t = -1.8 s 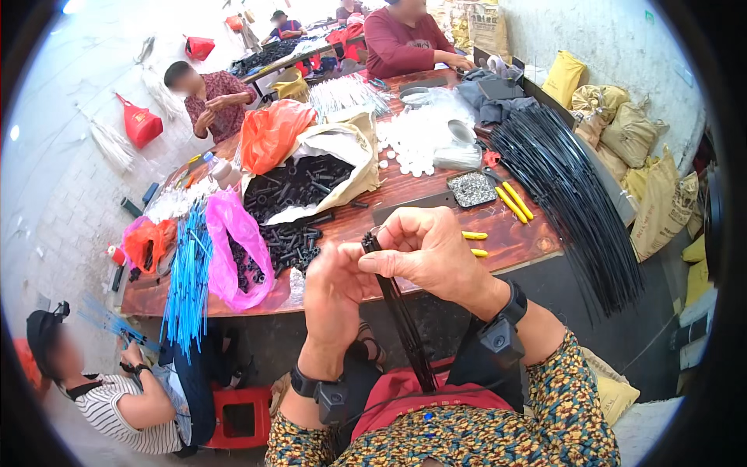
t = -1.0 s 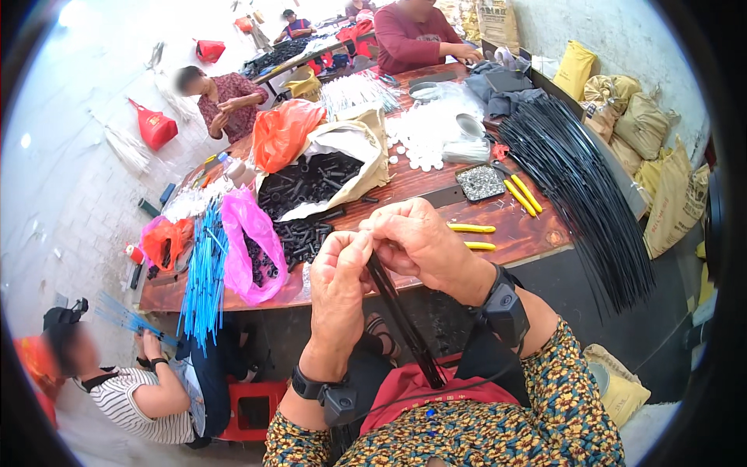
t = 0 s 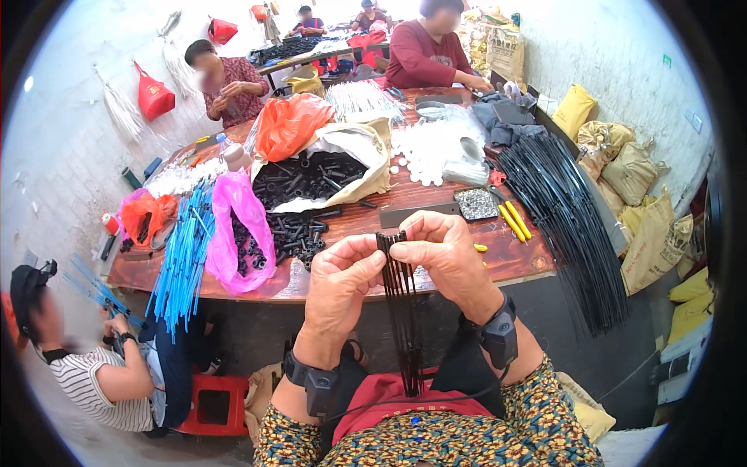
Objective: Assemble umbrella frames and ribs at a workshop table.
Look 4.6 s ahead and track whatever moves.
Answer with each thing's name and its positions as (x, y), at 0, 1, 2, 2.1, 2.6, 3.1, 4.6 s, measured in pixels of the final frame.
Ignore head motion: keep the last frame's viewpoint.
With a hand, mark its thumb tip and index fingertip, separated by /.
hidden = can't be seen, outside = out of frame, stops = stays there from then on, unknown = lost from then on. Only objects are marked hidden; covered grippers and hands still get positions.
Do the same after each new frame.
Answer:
bundle of black umbrella ribs: (404, 313) (409, 311) (421, 308) (422, 306) (417, 296) (414, 288) (415, 310)
black plastic umbrella notch cap: hidden hidden hidden hidden hidden (303, 276) (386, 212)
left hand: (376, 252)/(381, 239) (389, 233)/(396, 237) (397, 229)/(397, 231) (401, 223)/(399, 223) (411, 216)/(410, 210) (311, 276)/(304, 266) (380, 204)/(383, 194)
right hand: (394, 248)/(398, 240) (402, 247)/(402, 244) (405, 243)/(407, 248) (406, 239)/(407, 243) (418, 222)/(410, 223) (415, 214)/(410, 219) (389, 243)/(385, 241)

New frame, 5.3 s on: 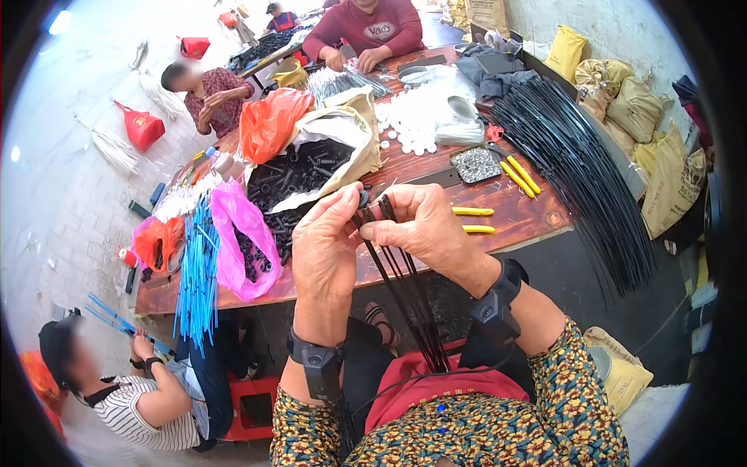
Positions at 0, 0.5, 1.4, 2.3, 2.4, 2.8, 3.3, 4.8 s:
bundle of black umbrella ribs: (406, 292) (413, 293) (415, 300) (415, 305) (417, 307) (415, 311) (414, 290) (404, 308)
black plastic umbrella notch cap: (363, 198) (365, 201) (367, 199) (363, 220) (364, 224) (364, 230) (382, 195) (374, 272)
left hand: (347, 192)/(353, 183) (347, 194)/(364, 188) (363, 208)/(367, 188) (352, 228)/(372, 202) (348, 234)/(373, 209) (355, 247)/(374, 220) (362, 219)/(367, 211) (380, 282)/(401, 271)
right hand: (366, 231)/(375, 225) (369, 236)/(382, 234) (386, 211)/(384, 230) (375, 236)/(392, 245) (374, 241)/(392, 251) (373, 252)/(387, 261) (382, 220)/(391, 227) (392, 323)/(393, 320)

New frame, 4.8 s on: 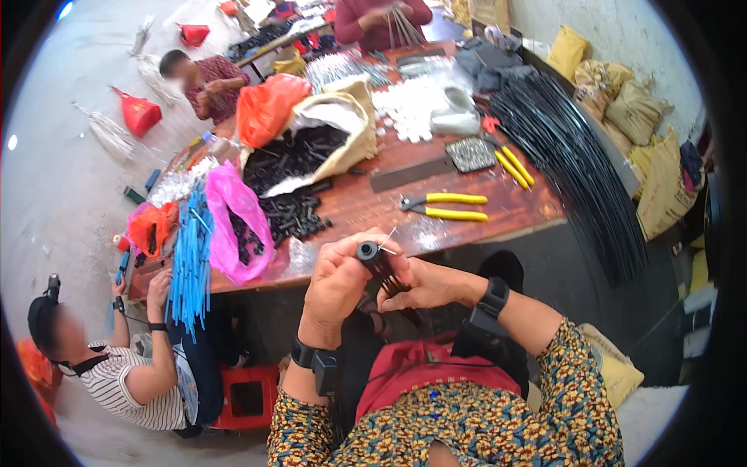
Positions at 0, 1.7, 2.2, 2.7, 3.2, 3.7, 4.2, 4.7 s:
bundle of black umbrella ribs: (397, 292) (374, 327) (374, 333) (376, 334) hidden hidden hidden hidden
black plastic umbrella notch cap: (368, 251) (340, 296) (350, 303) (354, 309) (365, 330) (370, 332) (367, 332) (370, 327)
yellow-handled end-cutting pliers: (441, 205) (411, 284) (399, 284) (401, 284) (423, 322) (428, 332) (429, 328) (434, 326)
left hand: (373, 261)/(395, 252) (318, 290)/(365, 280) (326, 293)/(368, 276) (334, 298)/(376, 282) (400, 346)/(386, 302) (399, 347)/(388, 288) (400, 349)/(394, 307) (400, 349)/(396, 305)
right hand: (384, 308)/(386, 305) (427, 297)/(410, 276) (415, 288)/(391, 261) (404, 277)/(401, 260) (458, 356)/(434, 353) (448, 357)/(444, 367) (458, 364)/(437, 363) (468, 365)/(450, 351)

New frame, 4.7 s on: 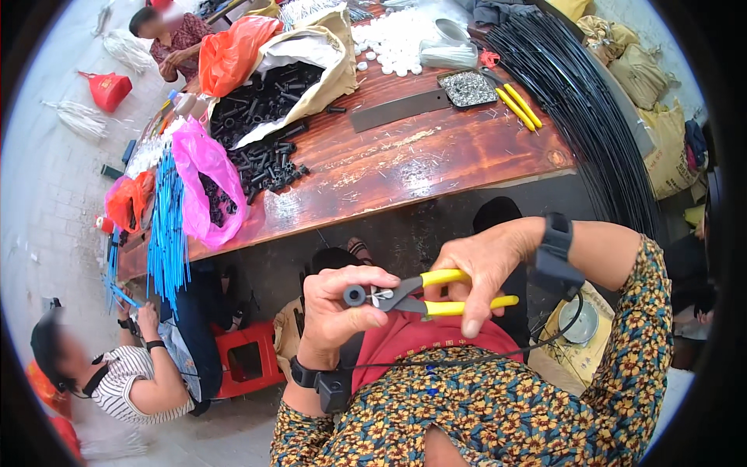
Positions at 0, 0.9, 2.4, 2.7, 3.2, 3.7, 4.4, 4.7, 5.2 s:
bundle of black umbrella ribs: hidden hidden (392, 255) (395, 257) (401, 258) (407, 253) (401, 263) (400, 272) (403, 266)
black plastic umbrella notch cap: (355, 295) (334, 249) (355, 232) (347, 227) (352, 226) (357, 219) (348, 224) (342, 231) (360, 226)
yellow-handled end-cutting pliers: (432, 293) (403, 238) (453, 81) (461, 76) (511, 99) (493, 112) (478, 124) (478, 128) (440, 175)
left hand: (392, 323)/(385, 267) (285, 228)/(365, 224) (342, 238)/(376, 230) (331, 235)/(372, 229) (334, 230)/(375, 229) (337, 221)/(378, 224) (328, 227)/(370, 228) (321, 234)/(367, 233) (339, 221)/(383, 202)
right hand: (472, 338)/(450, 317) (424, 253)/(396, 202) (465, 90)/(467, 87) (472, 86)/(471, 82) (518, 116)/(518, 108) (508, 120)/(506, 116) (495, 130)/(494, 125) (492, 133)/(492, 125) (414, 205)/(413, 187)

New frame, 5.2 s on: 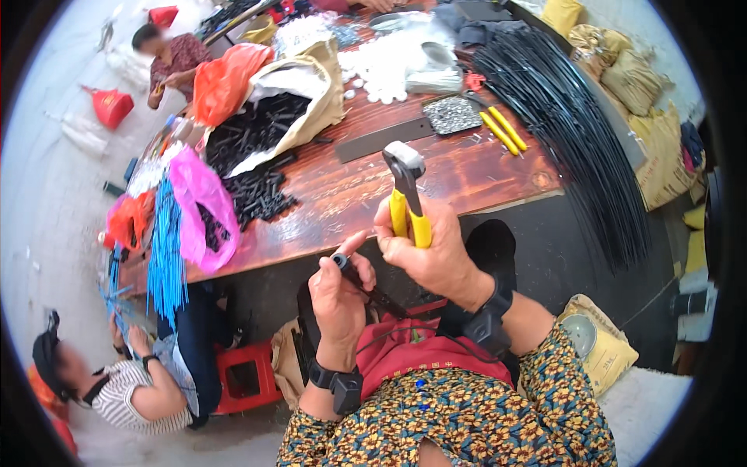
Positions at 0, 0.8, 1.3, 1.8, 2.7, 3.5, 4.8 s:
bundle of black umbrella ribs: (379, 297) (366, 308) (368, 310) (367, 309) (368, 310) (358, 318) (358, 324)
black plastic umbrella notch cap: (338, 260) (345, 269) (344, 269) (347, 268) (350, 265) (321, 284) (321, 288)
yellow-handled end-cutting pliers: (410, 212) (390, 232) (397, 228) (397, 230) (401, 229) (384, 260) (386, 274)
left hand: (318, 257)/(361, 236) (324, 271)/(355, 242) (326, 270)/(354, 238) (330, 268)/(358, 238) (334, 268)/(360, 236) (297, 275)/(341, 248) (290, 270)/(350, 264)
right hand: (385, 242)/(384, 226) (357, 262)/(354, 244) (359, 257)/(359, 247) (362, 261)/(362, 246) (367, 260)/(366, 245) (369, 285)/(371, 271) (412, 274)/(399, 255)

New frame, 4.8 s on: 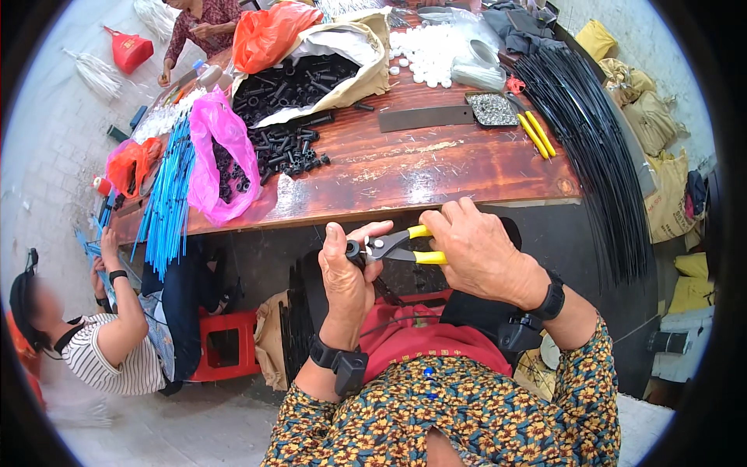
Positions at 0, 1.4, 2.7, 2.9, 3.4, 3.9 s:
black plastic umbrella notch cap: (353, 249) (361, 235) (347, 231) (350, 233) (342, 229) (336, 226)
yellow-handled end-cutting pliers: (420, 244) (421, 232) (411, 225) (412, 226) (410, 228) (410, 238)
left hand: (324, 223)/(385, 228) (343, 219)/(378, 241) (326, 207)/(375, 213) (326, 206)/(377, 213) (330, 201)/(373, 213) (302, 203)/(366, 211)
right hand: (445, 248)/(437, 226) (461, 231)/(455, 208) (442, 229)/(439, 200) (444, 230)/(440, 197) (439, 232)/(441, 207) (433, 246)/(435, 225)

